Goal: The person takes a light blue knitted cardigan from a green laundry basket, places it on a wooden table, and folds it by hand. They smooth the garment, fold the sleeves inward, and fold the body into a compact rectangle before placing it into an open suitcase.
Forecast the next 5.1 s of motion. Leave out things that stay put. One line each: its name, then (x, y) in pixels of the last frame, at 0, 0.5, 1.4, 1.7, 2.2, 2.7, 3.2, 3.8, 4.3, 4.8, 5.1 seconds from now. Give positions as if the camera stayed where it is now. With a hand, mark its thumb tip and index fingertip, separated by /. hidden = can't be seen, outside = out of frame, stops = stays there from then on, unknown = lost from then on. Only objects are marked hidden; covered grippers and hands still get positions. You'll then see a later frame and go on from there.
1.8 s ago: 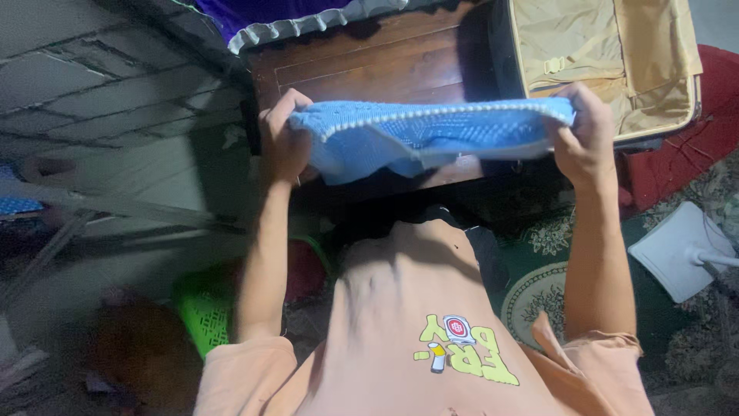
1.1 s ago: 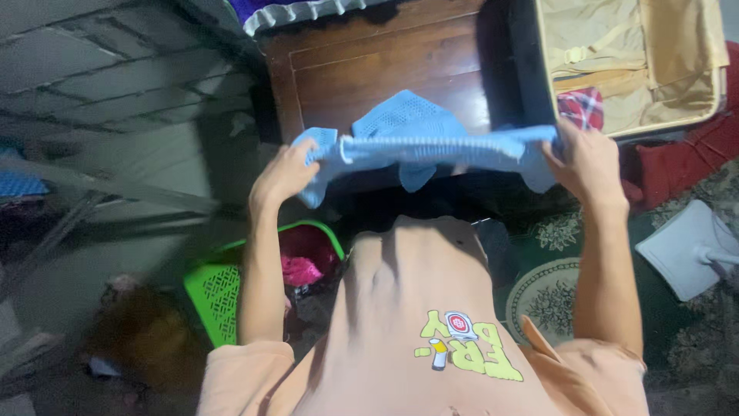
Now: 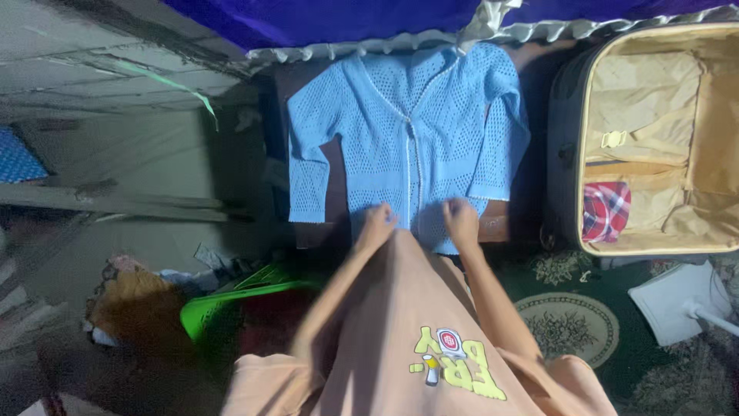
light blue knitted cardigan: (410, 139) (414, 149) (411, 148) (406, 150) (409, 148) (409, 146) (408, 149) (405, 148) (410, 147) (412, 151) (406, 154)
left hand: (398, 214)/(391, 211) (403, 232)/(397, 228) (413, 214)/(414, 214) (414, 218)/(415, 219) (414, 216)/(417, 215) (411, 224)/(406, 219) (405, 241)/(401, 238) (428, 185)/(418, 167) (434, 182)/(425, 171) (417, 178)/(417, 178) (413, 203)/(397, 169)
right hand: (444, 201)/(448, 203) (426, 253)/(434, 242) (457, 239)/(438, 242) (446, 240)/(436, 247) (462, 247)/(459, 250) (457, 262)/(479, 250) (474, 245)/(478, 248) (480, 243)/(486, 242) (480, 249)/(482, 251) (483, 254)/(490, 250) (476, 238)/(495, 226)

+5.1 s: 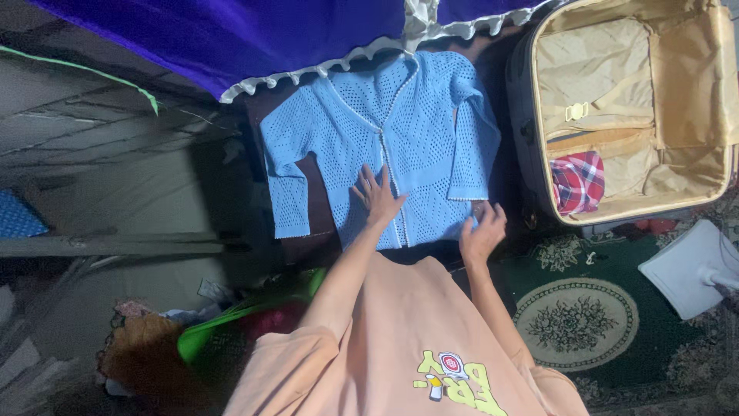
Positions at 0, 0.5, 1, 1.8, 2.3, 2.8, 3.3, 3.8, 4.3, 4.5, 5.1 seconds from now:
light blue knitted cardigan: (387, 150) (384, 156) (370, 153) (383, 115) (401, 102) (409, 96) (427, 89) (418, 98) (422, 101) (410, 110) (397, 124)
left hand: (402, 197)/(382, 166) (395, 210)/(376, 175) (410, 187)/(397, 169) (436, 95)/(430, 56) (443, 88)/(439, 52) (467, 85)/(456, 37) (474, 82)/(471, 47) (472, 94)/(468, 57) (416, 124)/(403, 101) (382, 157)/(368, 143) (390, 179)/(372, 155)
right hand: (469, 219)/(485, 203) (479, 190)/(487, 190) (517, 168)/(526, 154) (586, 112)/(596, 102) (635, 81)/(673, 52) (610, 89)/(613, 83) (635, 47)/(629, 46) (623, 67)/(613, 62) (554, 63)/(553, 54) (465, 94)/(464, 82) (426, 137)/(438, 108)

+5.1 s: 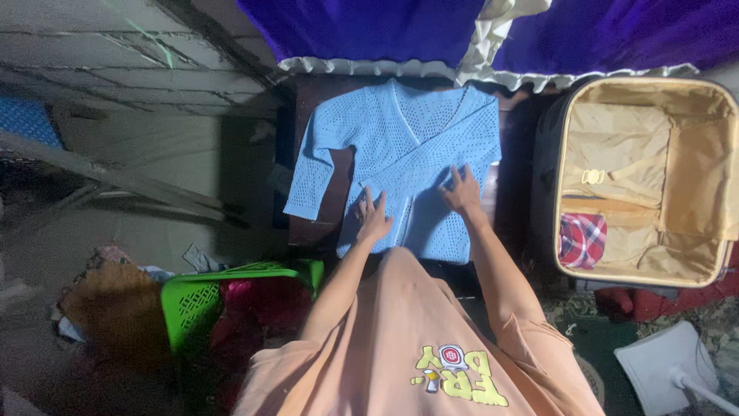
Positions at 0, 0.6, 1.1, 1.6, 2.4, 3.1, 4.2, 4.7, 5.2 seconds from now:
light blue knitted cardigan: (413, 168) (411, 174) (417, 168) (398, 135) (426, 163) (438, 171) (429, 175) (424, 192) (425, 191)
left hand: (393, 216)/(382, 189) (374, 207)/(362, 188) (287, 206)/(269, 212) (226, 145)/(221, 147) (398, 153)/(393, 144) (387, 170)/(378, 141) (407, 228)/(386, 196) (378, 211)/(389, 173) (393, 215)/(371, 177)
right hand: (437, 187)/(454, 164) (437, 182)/(450, 156) (360, 166)/(365, 139) (349, 132)/(347, 100) (450, 232)/(466, 220) (450, 210)/(463, 188) (469, 192)/(489, 164) (450, 249)/(479, 234) (444, 195)/(466, 173)

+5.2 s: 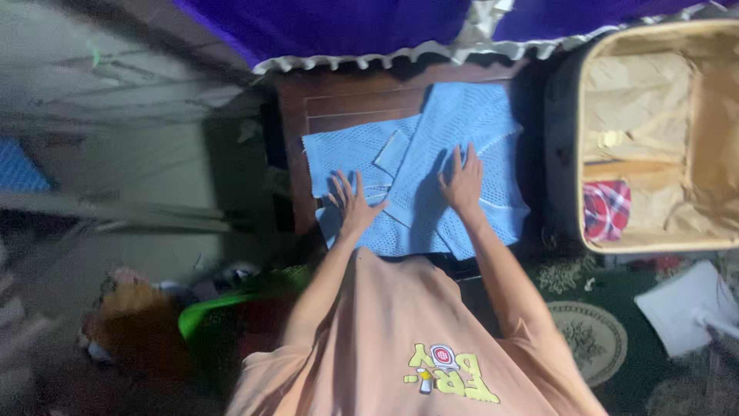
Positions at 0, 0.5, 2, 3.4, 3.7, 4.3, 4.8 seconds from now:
light blue knitted cardigan: (418, 176) (406, 148) (408, 158) (393, 111) (399, 119) (413, 130) (417, 135)
left hand: (389, 207)/(358, 172) (360, 184)/(341, 139) (328, 211)/(337, 212) (343, 116)/(318, 105) (362, 156)/(332, 139) (347, 159)/(326, 135) (339, 178)/(335, 183)
right hand: (439, 176)/(458, 148) (422, 141)/(435, 108) (489, 214)/(487, 217) (453, 93)/(471, 76) (450, 142)/(475, 116) (423, 155)/(436, 128) (483, 157)/(494, 156)

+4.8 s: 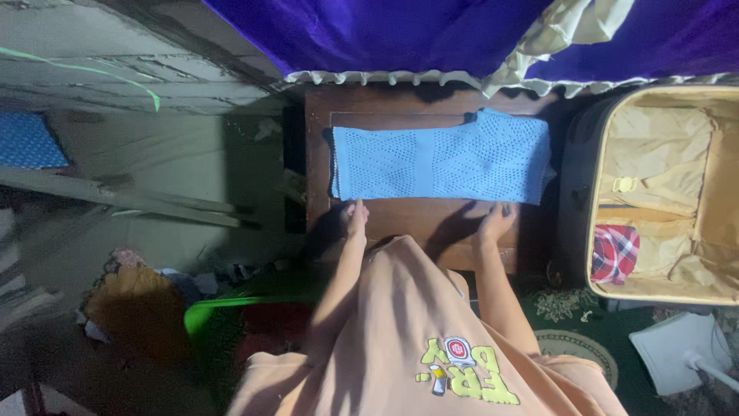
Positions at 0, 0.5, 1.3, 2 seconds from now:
light blue knitted cardigan: (439, 161) (436, 162) (464, 161) (412, 167)
left hand: (356, 191)/(349, 194) (338, 162)/(337, 166) (391, 173)/(377, 167) (352, 174)/(337, 161)
right hand: (501, 193)/(512, 193) (525, 196)/(515, 195) (430, 200)/(439, 180) (515, 230)/(495, 205)

